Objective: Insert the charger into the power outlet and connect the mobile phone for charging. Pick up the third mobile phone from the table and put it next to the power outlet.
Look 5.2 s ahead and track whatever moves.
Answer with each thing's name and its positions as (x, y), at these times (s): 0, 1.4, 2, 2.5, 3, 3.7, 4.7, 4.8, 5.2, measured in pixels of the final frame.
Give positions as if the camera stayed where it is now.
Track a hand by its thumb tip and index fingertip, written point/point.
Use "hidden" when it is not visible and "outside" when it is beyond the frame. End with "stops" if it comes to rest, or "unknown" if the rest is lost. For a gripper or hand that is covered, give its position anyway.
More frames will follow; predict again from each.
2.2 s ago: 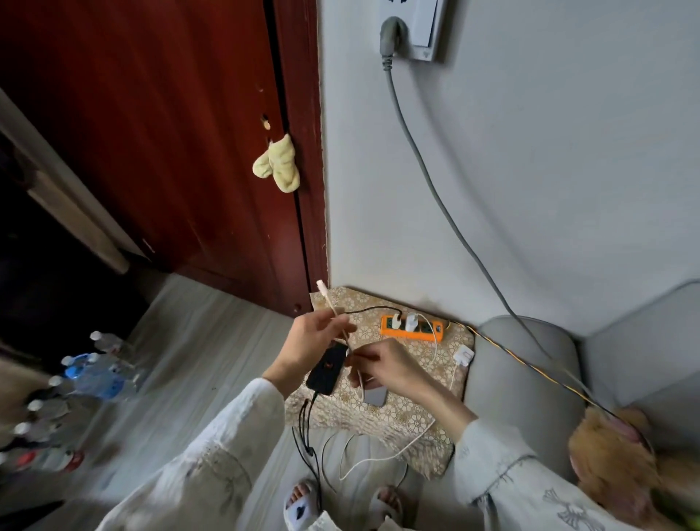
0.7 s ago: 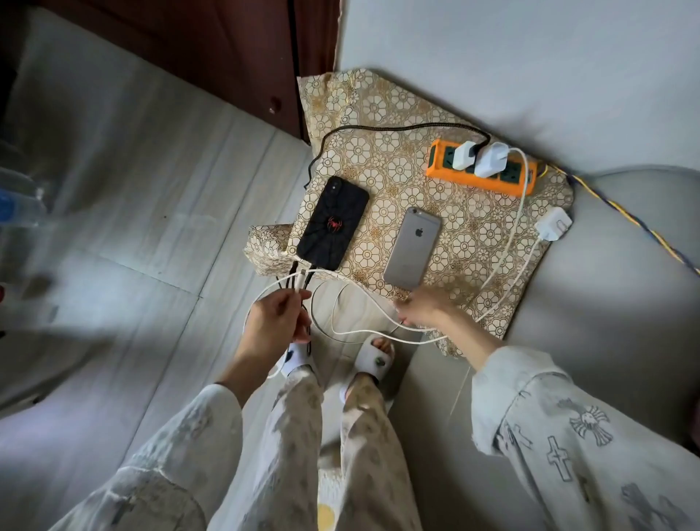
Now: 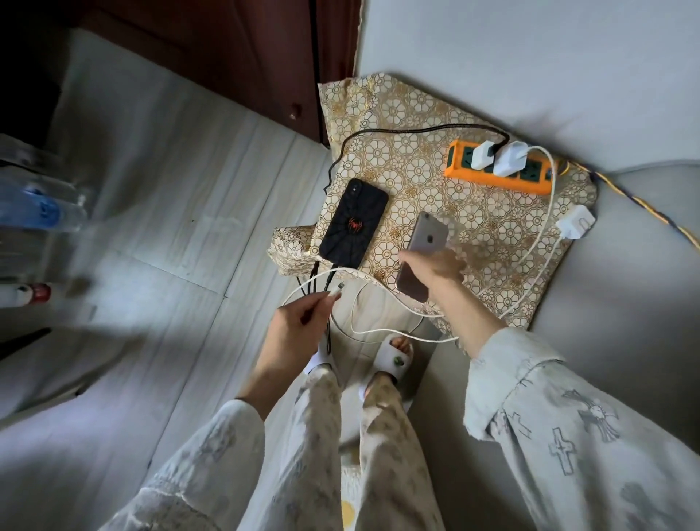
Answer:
silver iPhone: (422, 255) outside outside (541, 243) (427, 256) (397, 238) (390, 285) (390, 285) hidden
white charging cable: (370, 280) (437, 383) (402, 399) (375, 335) (367, 361) (364, 315) (364, 315) hidden hidden

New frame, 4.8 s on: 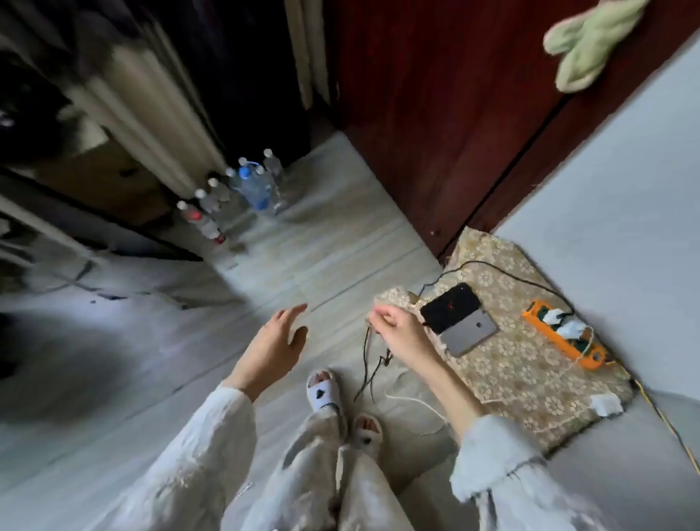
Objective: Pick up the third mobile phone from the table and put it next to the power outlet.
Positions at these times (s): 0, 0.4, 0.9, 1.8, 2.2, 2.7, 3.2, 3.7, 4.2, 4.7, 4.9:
left hand: (303, 328)/(305, 302) outside outside unknown
right hand: (370, 313)/(368, 309) (16, 356)/(33, 338) outside unknown

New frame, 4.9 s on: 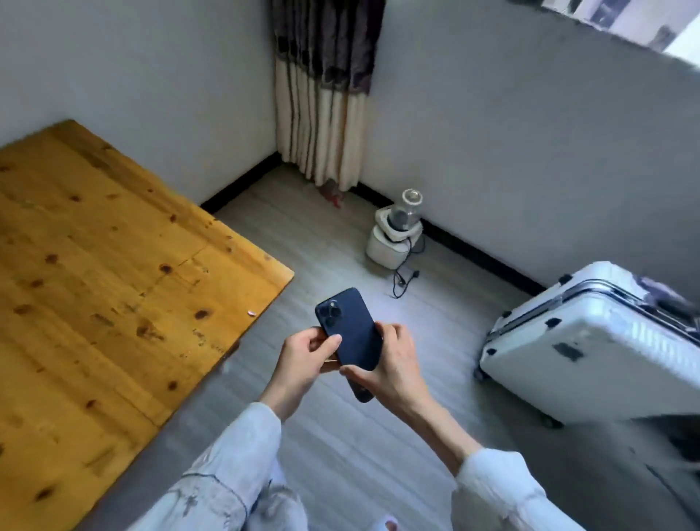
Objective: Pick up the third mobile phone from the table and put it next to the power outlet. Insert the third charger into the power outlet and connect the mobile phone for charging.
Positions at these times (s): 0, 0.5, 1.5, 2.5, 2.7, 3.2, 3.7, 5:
dark blue iPhone: (353, 340) outside outside hidden hidden outside outside outside
left hand: (337, 338)/(346, 339) outside outside outside outside outside outside outside
right hand: (342, 366)/(368, 328) outside outside unknown

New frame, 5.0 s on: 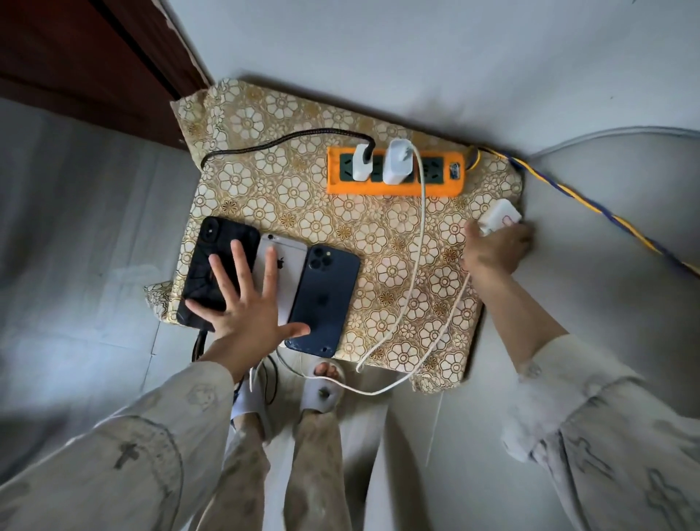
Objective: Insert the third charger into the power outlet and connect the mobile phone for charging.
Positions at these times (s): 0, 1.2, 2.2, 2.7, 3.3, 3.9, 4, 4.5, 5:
white charger plug: (499, 217) (443, 160) (442, 161) (432, 165) (437, 161) (432, 155) stops
white charging cable: (413, 372) (448, 341) (448, 343) (442, 335) (425, 344) (391, 352) (389, 352) (389, 356) (363, 345)
left hand: (316, 324)/(269, 247) (316, 324)/(268, 245) (315, 327)/(267, 247) (317, 323)/(266, 246) (317, 319)/(266, 243) (310, 328)/(274, 250) (293, 339)/(277, 276) (343, 442)/(353, 394) (310, 442)/(311, 442)
right hand: (470, 220)/(511, 226) (452, 150)/(463, 161) (434, 159)/(454, 167) (418, 159)/(432, 160) (426, 161)/(440, 198) (379, 386)/(373, 394) (379, 397)/(374, 405) (380, 423)/(365, 425) (337, 428)/(339, 412)

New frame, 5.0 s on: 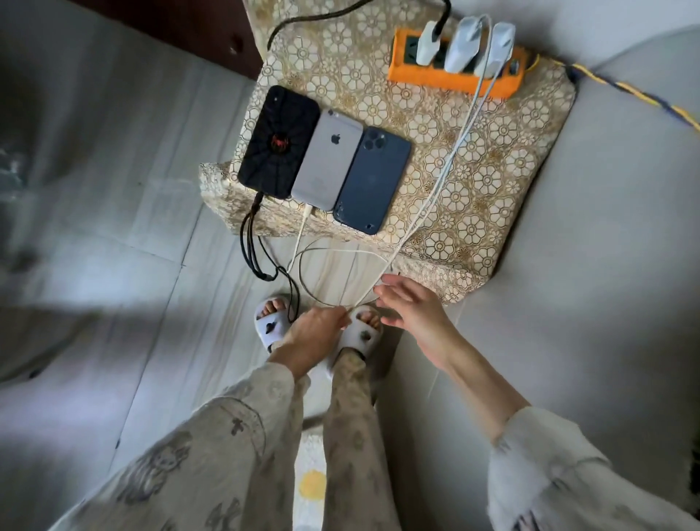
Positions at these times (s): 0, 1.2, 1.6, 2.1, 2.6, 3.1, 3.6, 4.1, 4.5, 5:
white charging cable: (388, 265) (388, 270) (396, 264) (385, 255) (396, 268) (392, 264) (388, 289) (412, 350) (337, 523) hidden
left hand: (343, 317)/(342, 321) (333, 327)/(336, 331) (332, 313)/(334, 313) (328, 327)/(333, 329) (351, 335)/(351, 343) (322, 317)/(316, 320) (352, 329)/(332, 332) (244, 351)/(259, 337) unknown
right hand: (378, 287)/(377, 281) (420, 273)/(414, 267) (463, 254)/(436, 251) (473, 248)/(434, 252) (466, 247)/(436, 243) (464, 246)/(435, 247) (391, 280)/(384, 281) (507, 332)/(522, 334) (407, 181)/(340, 189) unknown

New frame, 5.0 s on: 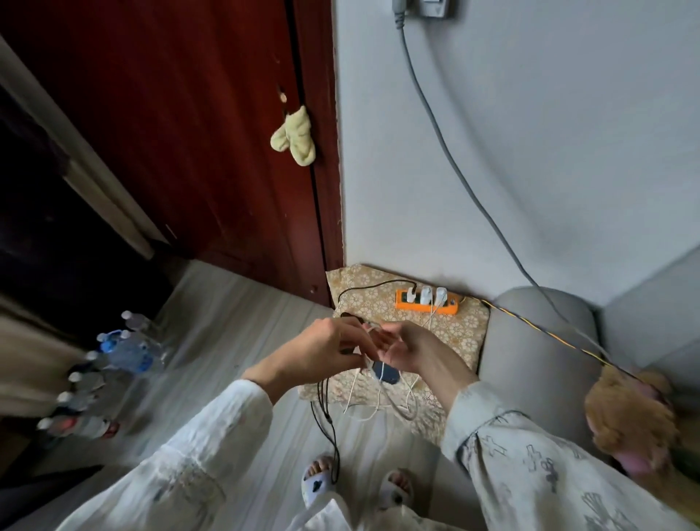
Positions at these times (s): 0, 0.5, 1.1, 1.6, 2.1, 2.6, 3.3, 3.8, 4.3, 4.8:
white charging cable: (381, 372) (373, 367) (391, 331) (377, 334) (382, 322) (372, 334) (383, 363) (336, 350) (279, 421) (384, 391)
left hand: (365, 359)/(378, 355) (348, 286)/(369, 307) (371, 350)/(384, 353) (347, 234)/(364, 245) (374, 335)/(382, 345) (351, 226)/(368, 241) (395, 341)/(400, 348) (287, 333)/(287, 335) (281, 382)/(282, 398) (312, 416)/(319, 416)
right hand: (374, 327)/(363, 326) (372, 366)/(360, 364) (404, 257)/(398, 259) (380, 343)/(372, 343) (412, 231)/(399, 234) (389, 281)/(379, 292) (400, 263)/(385, 270) (424, 292)/(410, 292) (406, 302)/(393, 302) (410, 339)/(398, 341)

